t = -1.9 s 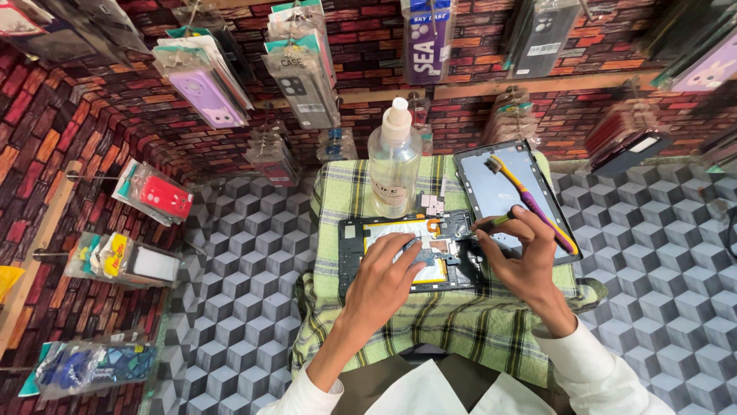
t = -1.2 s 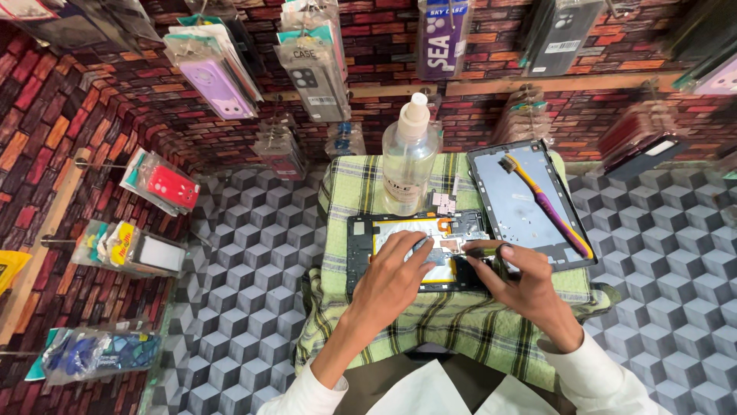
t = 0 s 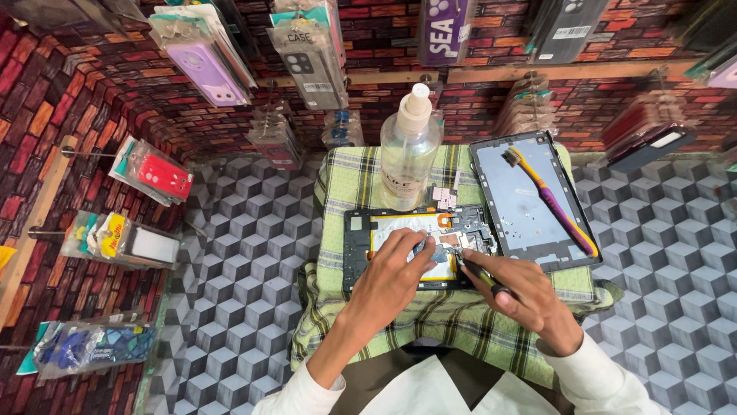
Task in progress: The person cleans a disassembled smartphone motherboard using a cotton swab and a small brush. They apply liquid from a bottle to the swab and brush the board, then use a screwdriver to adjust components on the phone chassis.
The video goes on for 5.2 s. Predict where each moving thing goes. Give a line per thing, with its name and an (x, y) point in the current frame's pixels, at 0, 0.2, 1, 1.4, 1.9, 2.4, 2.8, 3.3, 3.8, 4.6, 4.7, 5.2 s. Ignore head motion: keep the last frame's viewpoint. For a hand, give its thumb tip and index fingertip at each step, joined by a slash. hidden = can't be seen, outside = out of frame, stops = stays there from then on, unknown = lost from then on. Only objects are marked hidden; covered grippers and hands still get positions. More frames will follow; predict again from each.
green and black screwdriver: (483, 276) (479, 285) (486, 283) (496, 268) (481, 281) (491, 263) (494, 262) (490, 265) (496, 263) (495, 246) (499, 246) (505, 248)
left hand: (427, 267)/(431, 241) (428, 268)/(433, 241) (421, 269)/(433, 242) (428, 268)/(433, 245) (426, 268)/(432, 241) (431, 267)/(429, 224) (431, 264)/(422, 228) stops
right hand: (486, 281)/(482, 260) (492, 307)/(475, 256) (497, 298)/(475, 252) (475, 264)/(517, 266) (484, 292)/(477, 259) (471, 264)/(518, 264) (473, 264)/(523, 262) (471, 265)/(514, 270) (477, 263)/(517, 269) (483, 254)/(521, 235) (484, 255)/(526, 238) (486, 255)/(536, 238)

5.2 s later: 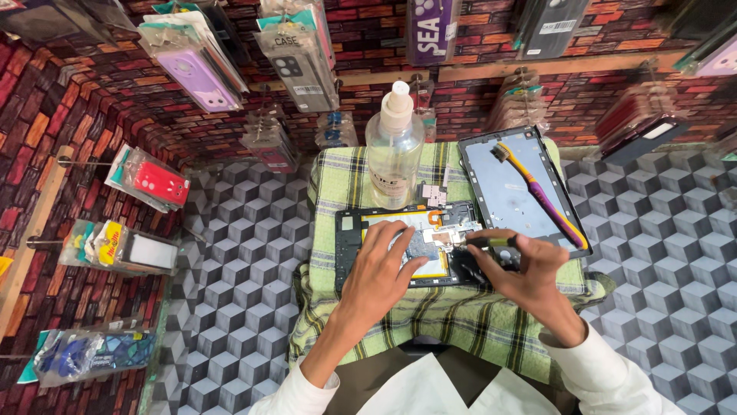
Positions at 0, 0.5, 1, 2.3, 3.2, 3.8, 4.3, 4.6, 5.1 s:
green and black screwdriver: (492, 242) (508, 223) (505, 222) (497, 226) (490, 233) stops
right hand: (474, 250)/(521, 231) (487, 238)/(539, 213) (488, 234)/(539, 215) (481, 238)/(529, 215) (475, 242)/(515, 223) (474, 244)/(516, 224) (477, 240)/(520, 224) (475, 243)/(524, 228) (477, 243)/(525, 222)

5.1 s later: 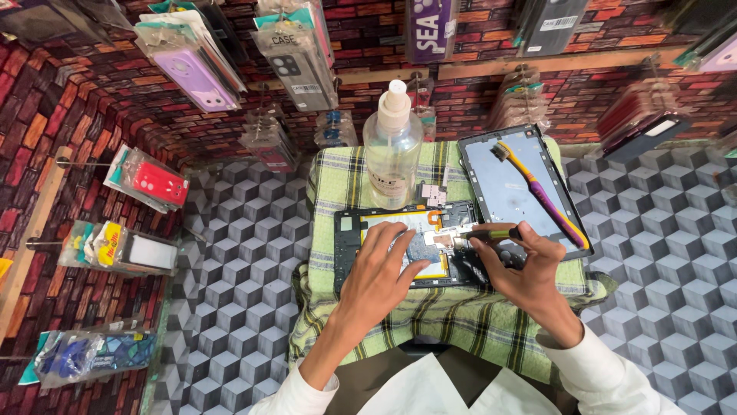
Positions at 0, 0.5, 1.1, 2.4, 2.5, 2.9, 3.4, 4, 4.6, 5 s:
green and black screwdriver: (492, 234) (509, 233) (516, 234) (501, 245) (501, 247) (518, 243) (522, 255) (490, 256) (494, 256) (509, 254)
left hand: (424, 263)/(410, 232) (422, 260)/(412, 230) (421, 258)/(419, 240) (427, 259)/(430, 245) (427, 260)/(431, 244) (424, 259)/(432, 244) (428, 257)/(431, 244) (426, 258)/(430, 242) (426, 256)/(429, 239) (429, 257)/(425, 227)
right hand: (477, 243)/(524, 222) (490, 239)/(551, 231) (492, 239)/(557, 226) (476, 251)/(527, 241) (477, 251)/(528, 244) (493, 244)/(546, 240) (494, 254)/(557, 255) (471, 256)/(520, 255) (472, 260)/(524, 254) (486, 258)/(540, 251)

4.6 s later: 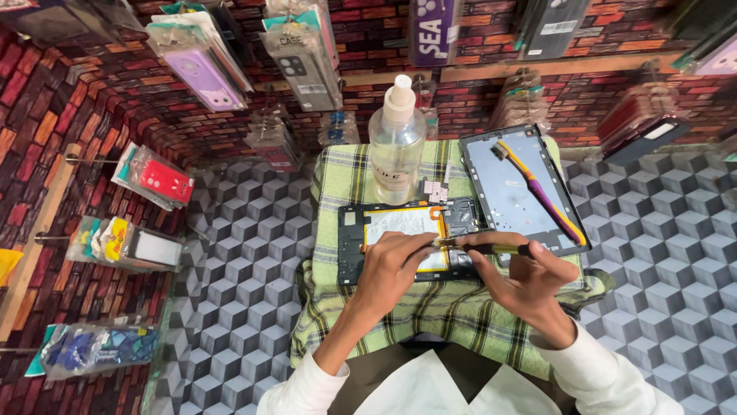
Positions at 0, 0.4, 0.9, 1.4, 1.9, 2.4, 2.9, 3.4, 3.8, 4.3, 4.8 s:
green and black screwdriver: (495, 249) (510, 247) (504, 240) (507, 227) (507, 225) (505, 236) (504, 242) (503, 247) (487, 285) (475, 304) (512, 275)
left hand: (429, 251)/(432, 234) (432, 251)/(429, 223) (445, 264)/(439, 231) (443, 266)/(447, 236) (445, 280)/(452, 263) (452, 282)/(454, 256) (456, 280)/(453, 243) (456, 280)/(454, 245) (456, 281)/(452, 247) (452, 281)/(452, 251) (452, 275)/(452, 238)
right hand: (474, 254)/(525, 246) (488, 253)/(540, 244) (485, 245)/(527, 231) (488, 239)/(535, 210) (489, 238)/(535, 207) (485, 249)/(528, 222) (483, 253)/(528, 232) (486, 256)/(530, 241) (480, 294)/(485, 265) (481, 335)/(473, 271) (494, 273)/(543, 279)

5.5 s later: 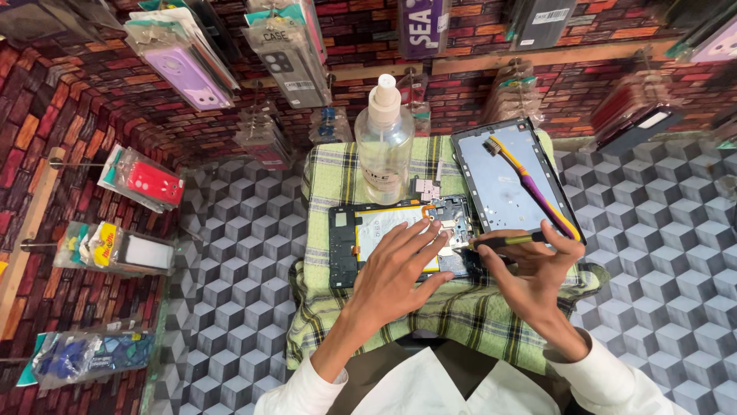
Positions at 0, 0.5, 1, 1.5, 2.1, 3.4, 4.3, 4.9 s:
green and black screwdriver: (509, 240) (512, 236) (512, 232) (511, 232) (512, 236) (508, 235) (509, 235) (503, 263)
right hand: (487, 250)/(538, 230) (488, 246)/(540, 220) (489, 245)/(538, 217) (488, 243)/(537, 215) (488, 246)/(539, 220) (487, 245)/(538, 225) (487, 246)/(538, 224) (479, 259)/(530, 268)

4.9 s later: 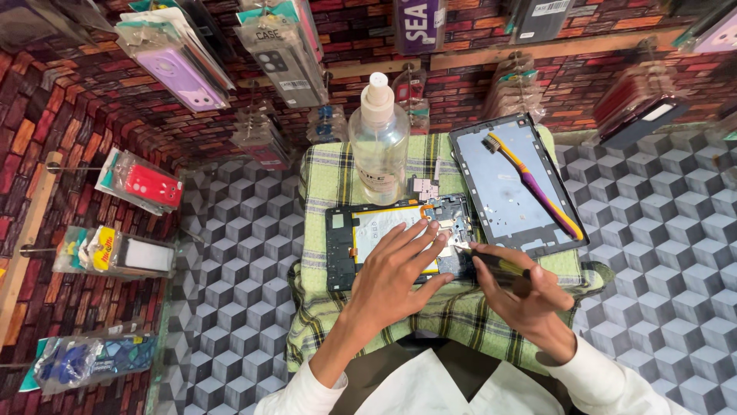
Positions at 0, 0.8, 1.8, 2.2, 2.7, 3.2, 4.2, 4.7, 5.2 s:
green and black screwdriver: (502, 264) (498, 253) (506, 229) (509, 226) (508, 222) (504, 222) (519, 222) (524, 221) (545, 224)
blue motherboard with silver shields: (446, 234) (446, 234) (443, 235) (443, 236) (443, 235) (445, 235) (446, 236) (446, 234) (419, 224)
left hand: (448, 278)/(444, 234) (449, 280)/(443, 234) (450, 281)/(442, 236) (450, 280)/(442, 236) (451, 280)/(443, 236) (451, 280)/(443, 236) (453, 285)/(460, 254) (448, 275)/(455, 247) (406, 242)/(417, 213)
right hand: (479, 260)/(530, 270) (479, 254)/(525, 254) (483, 237)/(530, 219) (488, 233)/(537, 214) (487, 233)/(533, 208) (482, 234)/(526, 205) (493, 234)/(546, 203) (496, 234)/(553, 200) (513, 231)/(583, 203)

